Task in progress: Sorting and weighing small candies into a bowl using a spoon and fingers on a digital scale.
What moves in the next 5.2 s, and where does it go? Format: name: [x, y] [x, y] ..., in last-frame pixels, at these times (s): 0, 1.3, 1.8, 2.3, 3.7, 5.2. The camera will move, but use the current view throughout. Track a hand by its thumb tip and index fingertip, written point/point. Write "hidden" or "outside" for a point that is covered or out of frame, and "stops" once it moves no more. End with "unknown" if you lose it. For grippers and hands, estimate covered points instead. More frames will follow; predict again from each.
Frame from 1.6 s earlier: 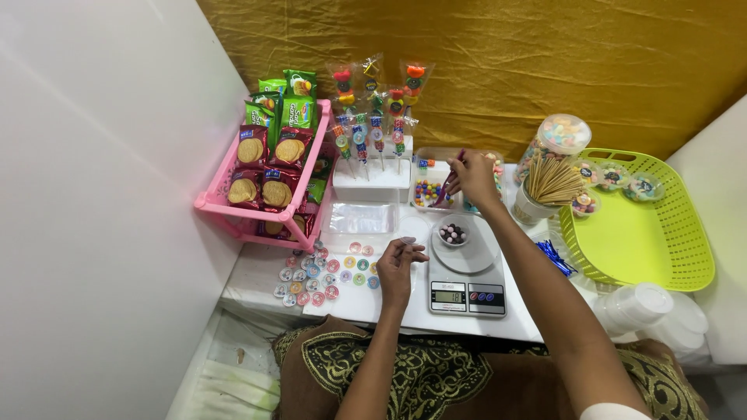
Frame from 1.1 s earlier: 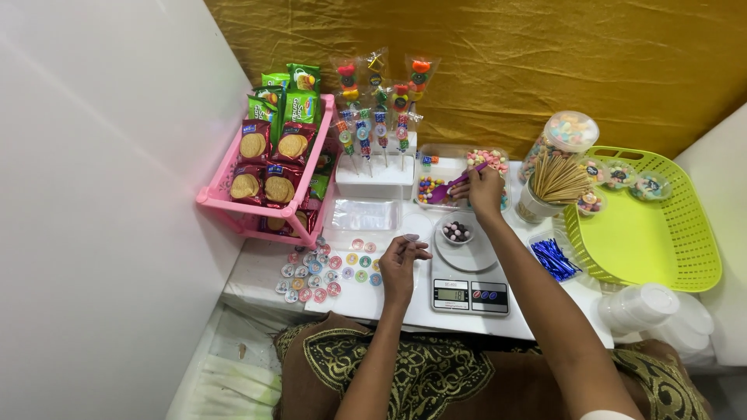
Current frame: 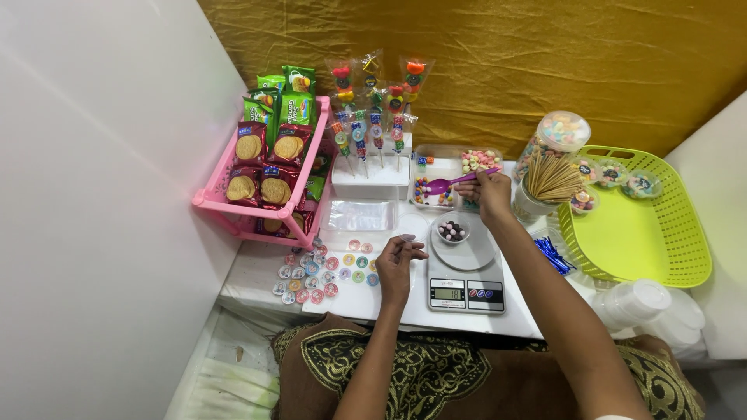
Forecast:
purple plastic spoon: [459, 180] [479, 215] [461, 180] [467, 184] [464, 179] [446, 185]
right hand: [482, 170]/[474, 177] [499, 197]/[488, 209] [465, 173]/[462, 177] [478, 180]/[473, 185] [466, 174]/[461, 177] [458, 172]/[450, 176]

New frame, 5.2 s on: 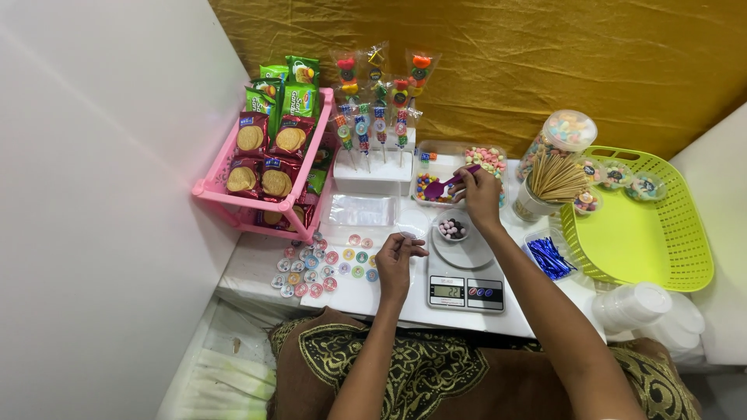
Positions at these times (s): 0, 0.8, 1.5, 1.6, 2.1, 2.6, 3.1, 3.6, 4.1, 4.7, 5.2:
purple plastic spoon: [449, 182] [455, 184] [457, 185] [455, 186] [455, 185] [485, 193] [479, 218] [487, 212] [471, 216] [480, 178] [457, 176]
right hand: [463, 169]/[454, 173] [472, 168]/[462, 176] [472, 170]/[464, 178] [471, 173]/[461, 179] [478, 172]/[471, 180] [514, 182]/[502, 187] [492, 210]/[483, 212] [507, 207]/[495, 208] [488, 214]/[476, 216] [485, 173]/[482, 175] [459, 164]/[462, 170]

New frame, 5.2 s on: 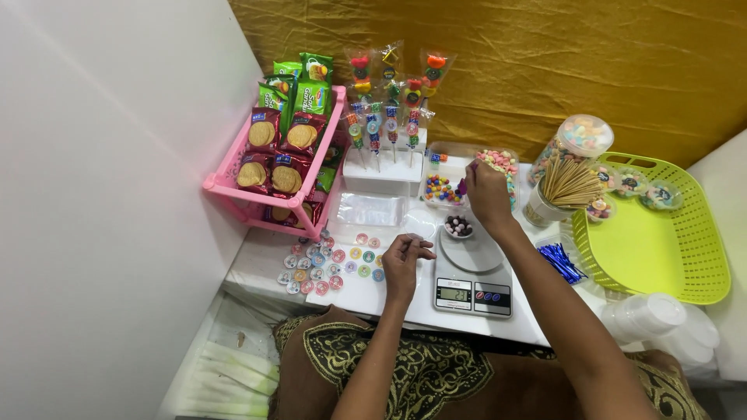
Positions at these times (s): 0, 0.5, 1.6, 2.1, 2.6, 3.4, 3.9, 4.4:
purple plastic spoon: [466, 180] [476, 180] [493, 181] [496, 221] [488, 218] [476, 187] [472, 183] [470, 184]
right hand: [469, 167]/[471, 173] [482, 175]/[480, 185] [516, 177]/[509, 183] [500, 212]/[497, 215] [498, 206]/[492, 211] [486, 178]/[485, 188] [470, 172]/[471, 177] [477, 170]/[472, 180]

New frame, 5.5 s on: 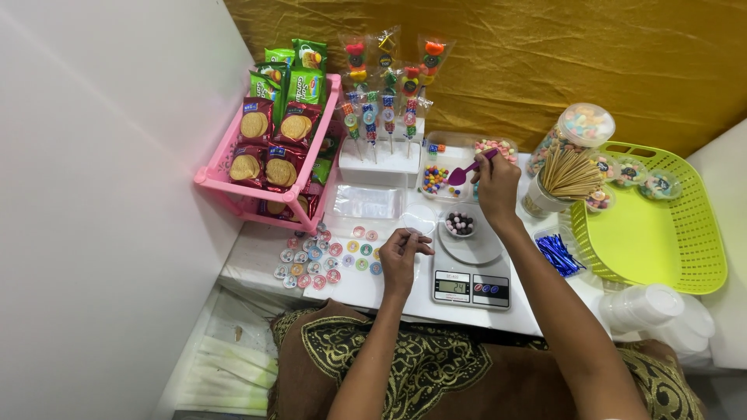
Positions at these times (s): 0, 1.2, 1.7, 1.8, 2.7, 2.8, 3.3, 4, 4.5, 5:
right hand: [478, 152]/[475, 166] [487, 168]/[478, 174] [485, 166]/[477, 173] [482, 166]/[475, 172] [487, 163]/[479, 171] [488, 165]/[480, 172] [477, 165]/[469, 170] [478, 162]/[470, 169] [475, 161]/[467, 168] [473, 165]/[468, 174]

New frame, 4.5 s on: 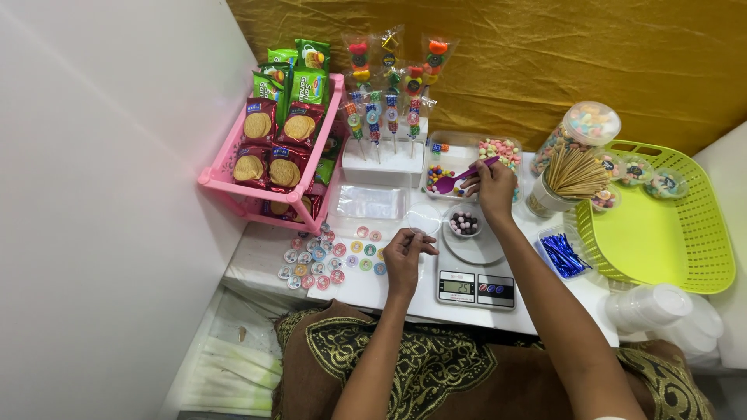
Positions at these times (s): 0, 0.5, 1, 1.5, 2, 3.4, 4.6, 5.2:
purple plastic spoon: [463, 175] [467, 176] [476, 176] [488, 211] [496, 213] [500, 214] [470, 169] [476, 173]
right hand: [479, 161]/[470, 168] [476, 165]/[471, 174] [498, 167]/[491, 173] [501, 203]/[494, 206] [519, 201]/[506, 207] [522, 202]/[509, 209] [476, 168]/[475, 167] [494, 169]/[495, 170]

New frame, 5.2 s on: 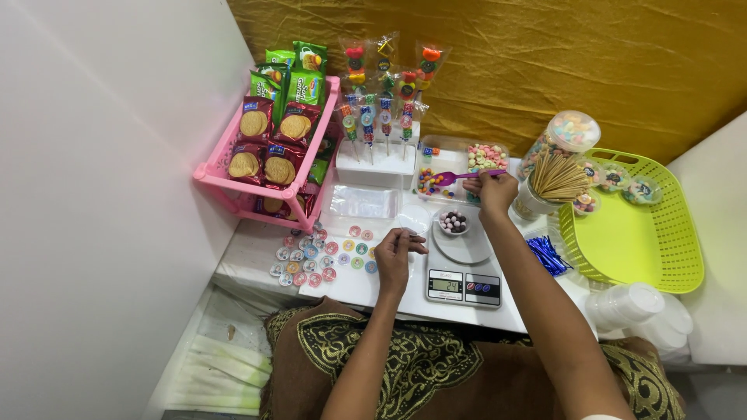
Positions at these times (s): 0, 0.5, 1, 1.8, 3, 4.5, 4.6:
purple plastic spoon: [466, 175] [464, 175] [465, 178] [448, 169] [454, 168] [484, 214] [481, 215]
right hand: [483, 171]/[484, 172] [476, 168]/[473, 170] [480, 171]/[476, 173] [457, 161]/[454, 162] [470, 161]/[467, 163] [499, 208]/[494, 209] [494, 209]/[490, 211]

